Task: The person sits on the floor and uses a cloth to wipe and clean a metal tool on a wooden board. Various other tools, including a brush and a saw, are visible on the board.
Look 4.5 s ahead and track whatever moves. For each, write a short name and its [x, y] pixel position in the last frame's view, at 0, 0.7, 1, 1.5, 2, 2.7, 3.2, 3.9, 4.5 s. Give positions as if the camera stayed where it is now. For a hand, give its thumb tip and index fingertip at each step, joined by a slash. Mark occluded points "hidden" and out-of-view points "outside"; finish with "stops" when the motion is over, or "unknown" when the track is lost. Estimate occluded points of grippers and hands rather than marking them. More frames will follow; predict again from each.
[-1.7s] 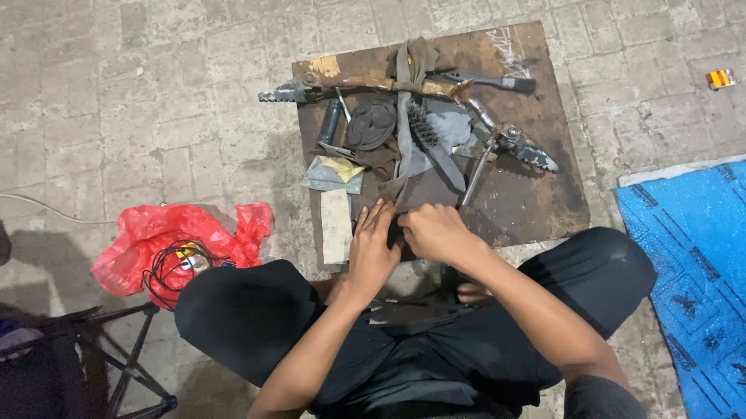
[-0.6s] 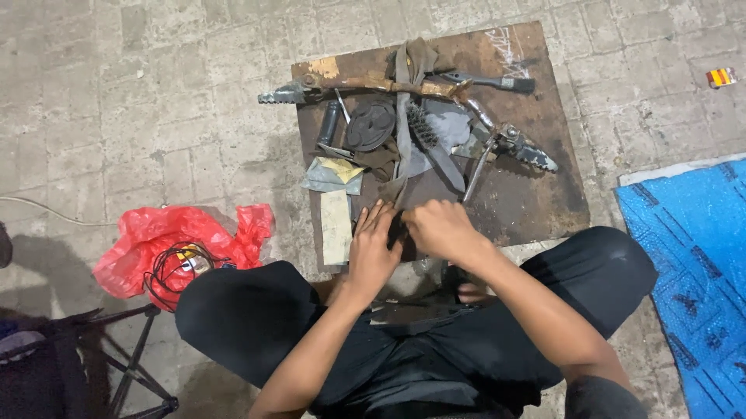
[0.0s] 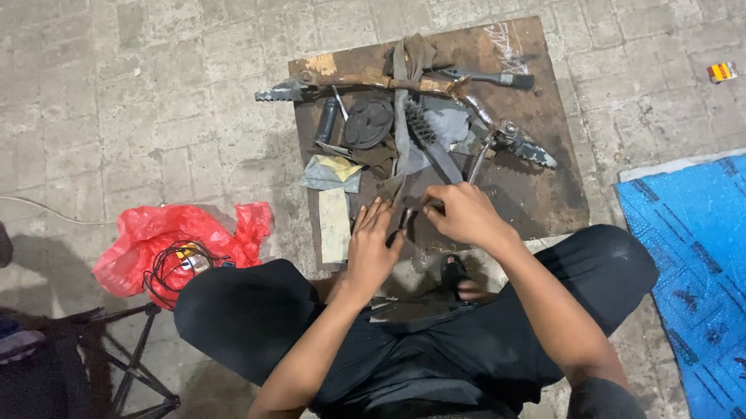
right hand: [432, 211]/[429, 206] [417, 220]/[410, 214] [424, 212]/[419, 212] [427, 215]/[421, 217] [425, 216]/[421, 219] [423, 214]/[423, 220] [425, 216]/[426, 225] [414, 227]/[416, 235] [413, 226]/[415, 233]

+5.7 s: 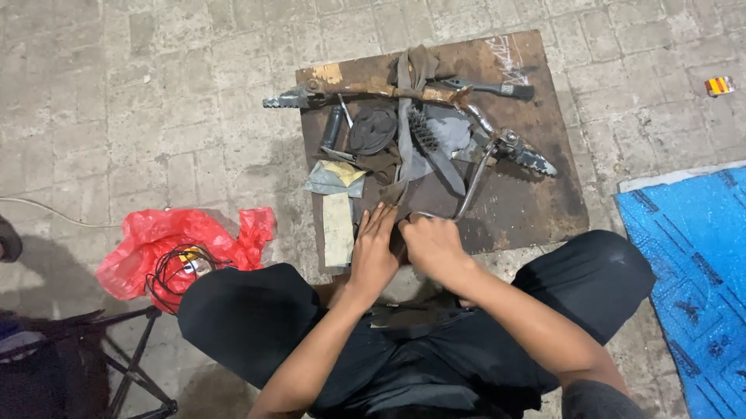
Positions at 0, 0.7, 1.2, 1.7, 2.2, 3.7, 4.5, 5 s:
grey-brown cloth strip: [406, 144] [405, 147] [405, 145] [405, 145] [404, 144] [393, 146] stops
small dark sandpaper piece: hidden hidden hidden hidden [442, 204] [431, 194] [399, 226] [406, 192]
left hand: [400, 242]/[395, 208] [397, 244]/[397, 211] [395, 244]/[397, 212] [399, 242]/[397, 211] [405, 236]/[398, 211] [365, 197]/[369, 200] [356, 203]/[361, 200] [363, 200]/[369, 191]
right hand: [413, 234]/[415, 237] [411, 224]/[413, 227] [409, 234]/[416, 235] [411, 228]/[415, 230] [433, 206]/[426, 210] [419, 187]/[411, 174] [389, 219]/[385, 221] [418, 189]/[415, 191]

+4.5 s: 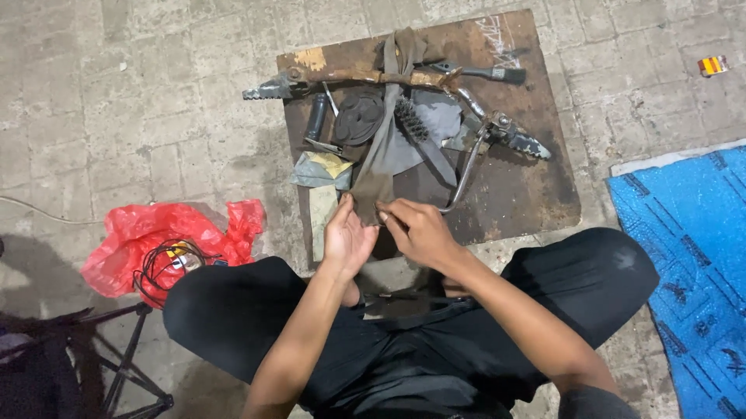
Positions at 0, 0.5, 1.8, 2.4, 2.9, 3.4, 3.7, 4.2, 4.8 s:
small dark sandpaper piece: [395, 219] [402, 182] [407, 216] [400, 221] [406, 224] [416, 219] [415, 229] stops
left hand: [349, 194]/[354, 191] [356, 192]/[362, 182] [402, 225]/[399, 212] [393, 223]/[395, 219] [400, 226]/[395, 218] [407, 228]/[399, 213] [406, 231]/[398, 215] [401, 226]/[397, 221] [400, 226]/[397, 224]
right hand: [384, 213]/[380, 215] [414, 179]/[411, 181] [417, 208]/[404, 210] [410, 221]/[402, 216] [404, 234]/[403, 217] [420, 217]/[411, 210] [415, 226]/[415, 224] [416, 223]/[406, 216] [416, 221]/[409, 216]

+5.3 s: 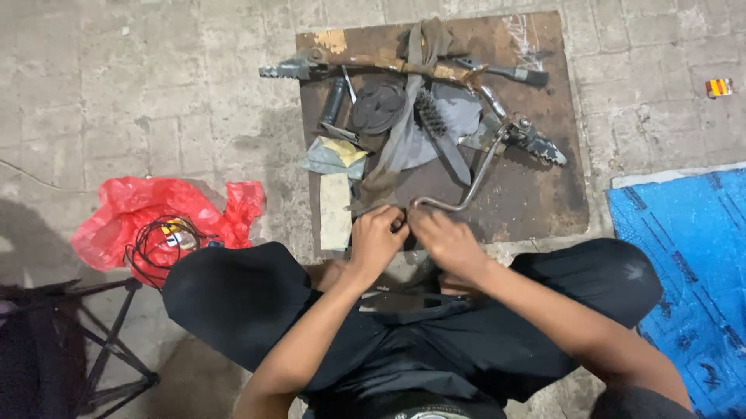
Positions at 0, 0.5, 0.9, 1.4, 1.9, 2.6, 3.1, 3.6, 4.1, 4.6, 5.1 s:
right hand: [416, 225]/[413, 222] [417, 227]/[412, 221] [422, 215]/[416, 206] [427, 210]/[421, 204] [427, 210]/[420, 203] [421, 225]/[411, 219] [421, 223]/[408, 219] [422, 219]/[415, 215] [426, 212]/[415, 205] [430, 211]/[414, 202] [427, 228]/[409, 221]

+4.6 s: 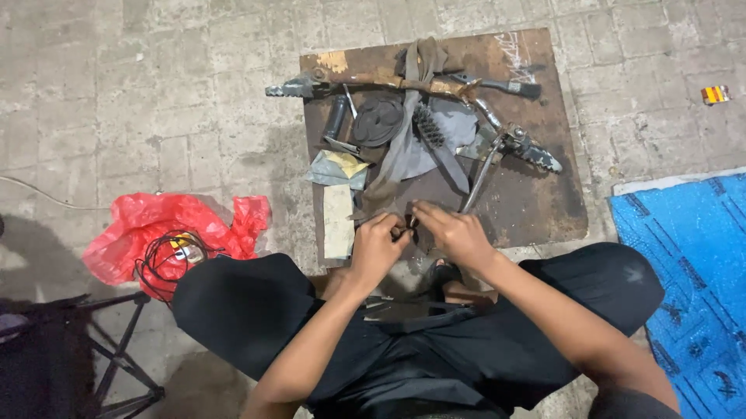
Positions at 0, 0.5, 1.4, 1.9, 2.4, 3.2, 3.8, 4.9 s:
small dark sandpaper piece: [422, 234] [413, 240] [414, 239] [415, 239] [418, 235] [415, 236] [418, 236] [408, 240]
left hand: [406, 232]/[402, 229] [404, 233]/[401, 229] [404, 233]/[401, 229] [404, 234]/[401, 228] [405, 235]/[401, 229] [406, 235]/[401, 231] [407, 236]/[402, 233] [389, 214]/[389, 208]
right hand: [429, 218]/[413, 209] [427, 234]/[409, 227] [423, 231]/[408, 228] [421, 231]/[409, 228] [422, 222]/[409, 217] [422, 227]/[408, 223] [426, 225]/[409, 218] [426, 240]/[411, 238]

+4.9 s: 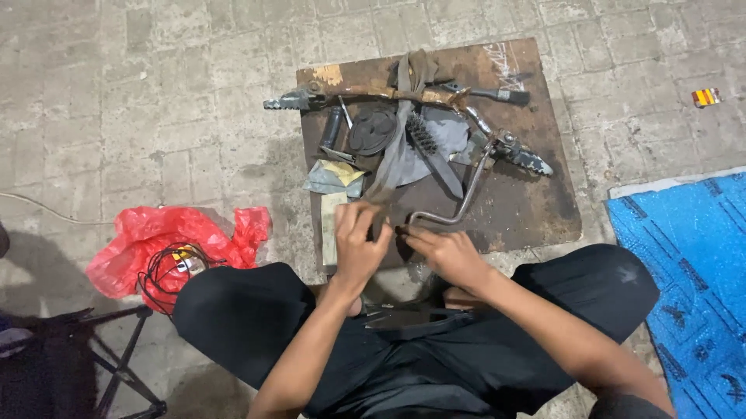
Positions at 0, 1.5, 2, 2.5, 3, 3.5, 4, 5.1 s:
small dark sandpaper piece: [404, 242] [426, 216] [439, 216] [427, 230] [413, 229] [411, 236] [411, 234] [407, 243]
left hand: [385, 216]/[384, 211] [381, 212]/[383, 209] [380, 214]/[384, 212] [376, 211]/[376, 209] [384, 224]/[399, 211] [400, 231]/[399, 226] stops
right hand: [422, 242]/[408, 240] [424, 217]/[422, 184] [432, 213]/[425, 192] [429, 219]/[427, 218] [421, 224]/[416, 220] [412, 232]/[412, 227] [416, 227]/[414, 220] [413, 238]/[408, 233]

